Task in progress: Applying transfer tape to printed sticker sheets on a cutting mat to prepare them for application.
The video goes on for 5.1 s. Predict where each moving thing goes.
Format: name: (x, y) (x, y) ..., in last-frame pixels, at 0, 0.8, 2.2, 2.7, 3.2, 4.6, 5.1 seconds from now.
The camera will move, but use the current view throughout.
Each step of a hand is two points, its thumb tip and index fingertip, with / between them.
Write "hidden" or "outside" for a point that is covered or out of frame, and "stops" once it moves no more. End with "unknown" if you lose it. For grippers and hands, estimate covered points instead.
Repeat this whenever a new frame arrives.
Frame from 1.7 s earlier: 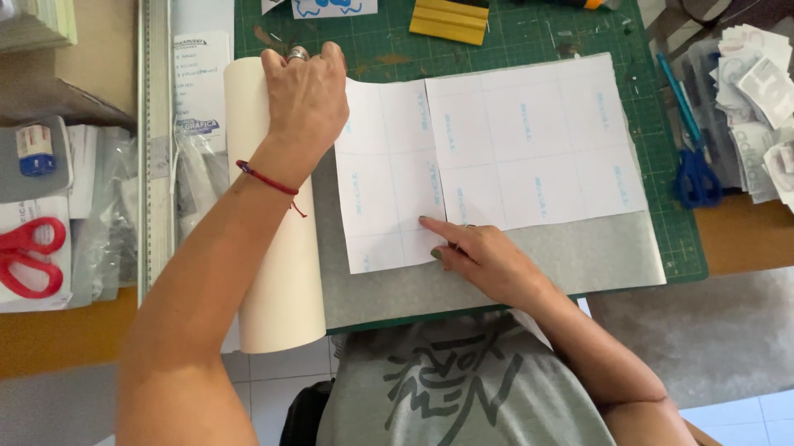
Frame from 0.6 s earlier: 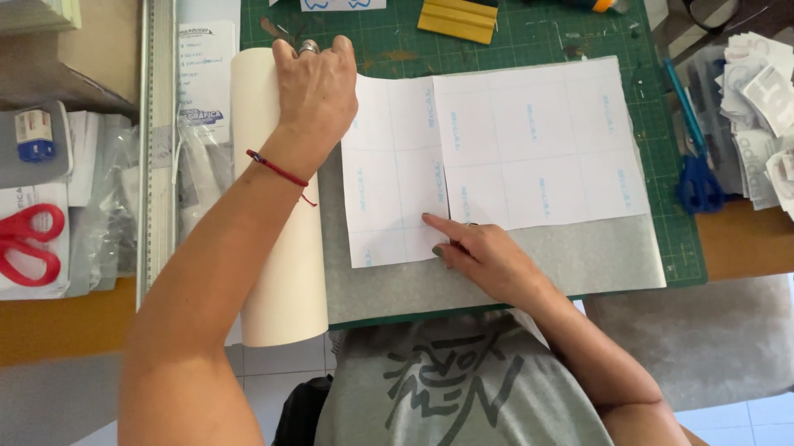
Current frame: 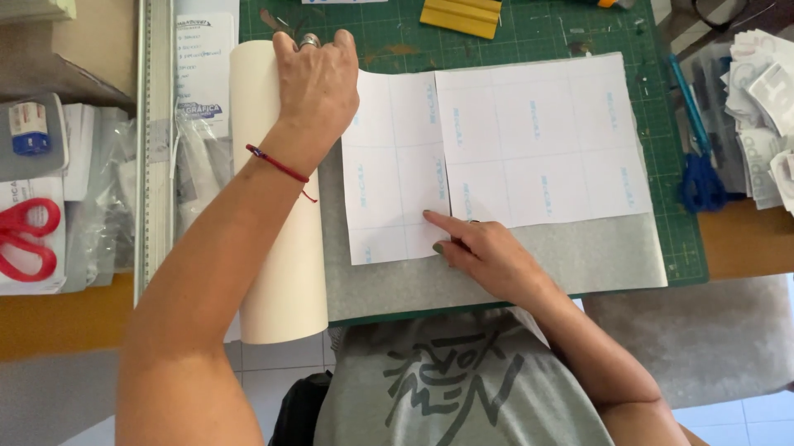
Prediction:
left hand: (326, 78)/(342, 63) (334, 80)/(342, 61) (336, 86)/(353, 89) (322, 49)/(341, 37) (330, 64)/(341, 42) (335, 53)/(344, 28) (356, 60)/(350, 47)
right hand: (444, 244)/(426, 214) (444, 245)/(425, 214) (440, 268)/(419, 259) (492, 310)/(445, 297) (517, 292)/(476, 283) (398, 232)/(358, 224) (428, 182)/(420, 162)

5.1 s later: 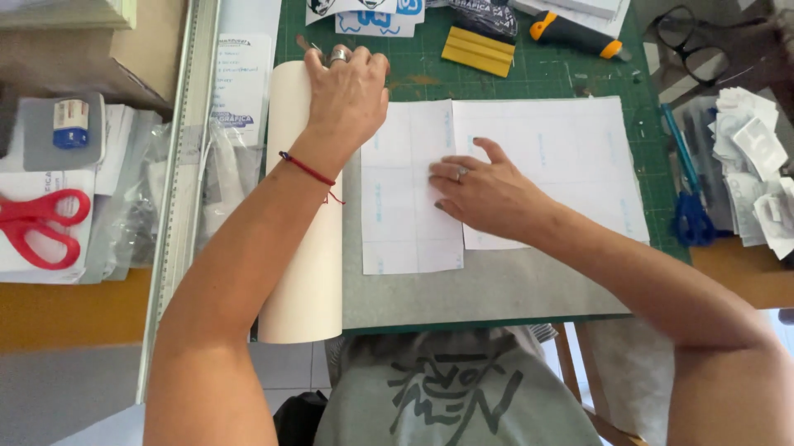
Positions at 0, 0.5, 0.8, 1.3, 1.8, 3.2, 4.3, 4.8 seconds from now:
left hand: (382, 87)/(378, 75) (399, 107)/(399, 87) (411, 161)/(420, 123) (403, 175)/(424, 132) (405, 186)/(427, 128) (398, 105)/(411, 79) (413, 148)/(413, 109) (416, 141)/(418, 103)
right hand: (441, 202)/(434, 183) (428, 158)/(427, 114) (428, 166)/(436, 111) (449, 166)/(458, 115) (440, 226)/(426, 172) (426, 220)/(412, 164) (467, 66)/(468, 17) (443, 5)/outside

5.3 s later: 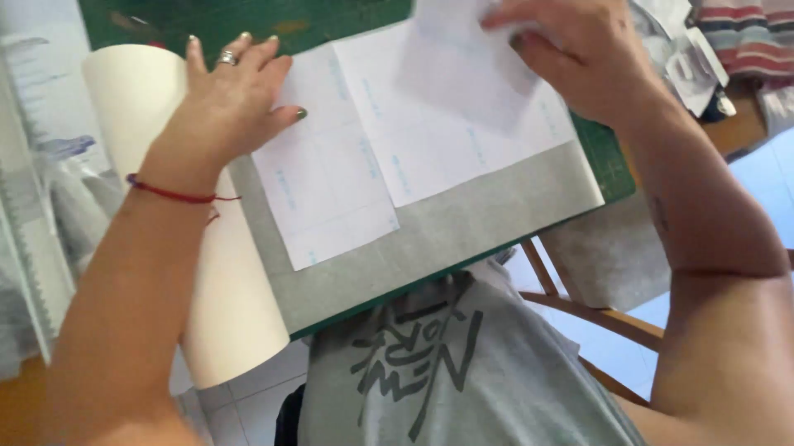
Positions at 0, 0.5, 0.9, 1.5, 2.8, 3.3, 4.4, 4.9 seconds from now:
small blue HARDCORE sticker sheet: (469, 59) (542, 192) (540, 202) (537, 200) (536, 142) (510, 138) (561, 201) (574, 188)
left hand: (298, 111)/(287, 64) (378, 151)/(378, 115) (474, 178)/(497, 140) (474, 182)/(493, 157) (486, 133)/(507, 109) (476, 132)/(494, 112) (514, 198)/(533, 194) (507, 195)/(542, 186)
right hand: (545, 65)/(517, 58) (558, 156)/(533, 152) (548, 165)/(522, 160) (554, 160)/(532, 152) (568, 177)/(563, 185) (541, 166)/(533, 151) (583, 182)/(580, 190) (597, 161)/(595, 160)

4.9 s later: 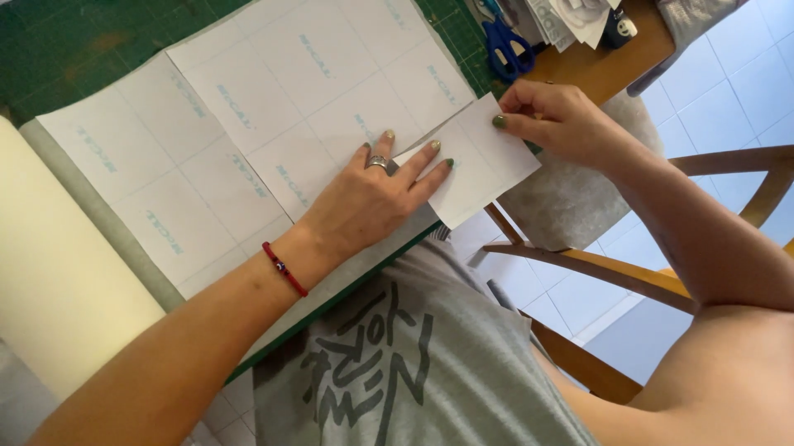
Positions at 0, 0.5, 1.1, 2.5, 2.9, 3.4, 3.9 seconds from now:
small blue HARDCORE sticker sheet: (471, 161) (470, 120) (473, 154) (462, 165) stops
left hand: (410, 180)/(444, 162) (395, 154)/(431, 126) (406, 169)/(445, 151) (406, 185)/(430, 163) (402, 182)/(427, 161) stops
right hand: (502, 120)/(502, 118) (547, 127)/(518, 108) (521, 126)/(539, 129) (502, 133)/(505, 149) (501, 131)/(508, 143) stops

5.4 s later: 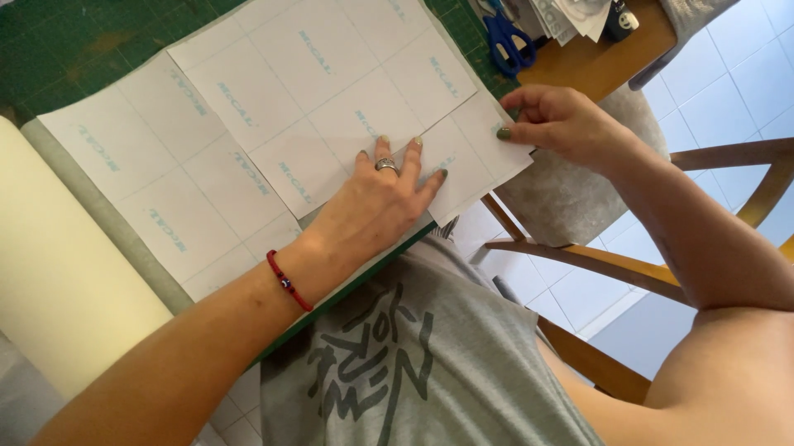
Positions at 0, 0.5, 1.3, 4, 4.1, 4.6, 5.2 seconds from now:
small blue HARDCORE sticker sheet: (470, 157) (455, 167) (435, 218) stops
blue CALLEJEROS sticker sheet: hidden hidden outside hidden outside (428, 75) (359, 304)
left hand: (408, 189)/(440, 168) (404, 196)/(435, 175) (341, 180)/(354, 199) (293, 180)/(277, 192) (291, 187)/(265, 195) (271, 287)/(233, 224) (272, 353)/(269, 327)
right hand: (503, 136)/(495, 115) (483, 157)/(468, 150) (481, 179)/(442, 158) unknown

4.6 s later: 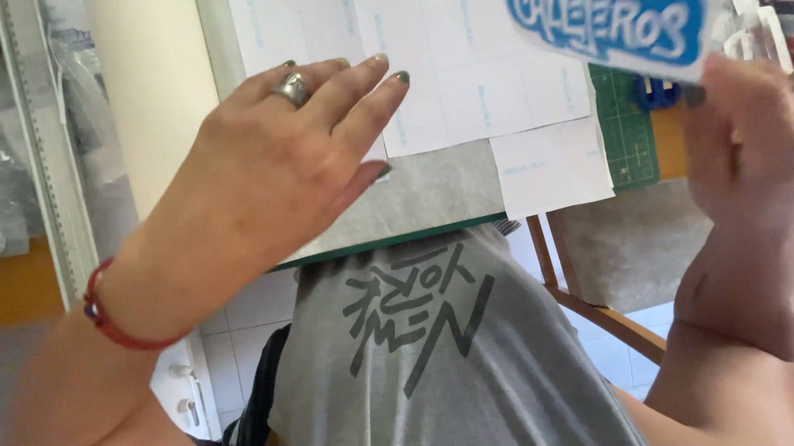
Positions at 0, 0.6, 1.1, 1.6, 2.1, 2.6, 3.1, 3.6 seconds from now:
blue CALLEJEROS sticker sheet: (608, 27) (459, 198) (449, 158) (478, 229) (482, 285) (484, 278) (482, 263) (448, 109)
left hand: (379, 166)/(390, 88) (361, 216)/(370, 193) (347, 195)/(358, 163) (373, 187)/(394, 127) (418, 243)/(429, 190) (408, 235)/(405, 193) (398, 242)/(428, 215) (403, 189)/(393, 186)
right hand: (712, 84)/(707, 101) (616, 180)/(583, 154) (563, 148)/(563, 135) (545, 325)/(543, 327) (529, 197)/(534, 184) (509, 198)/(496, 196) (510, 179)/(500, 179) (502, 171)/(493, 195)

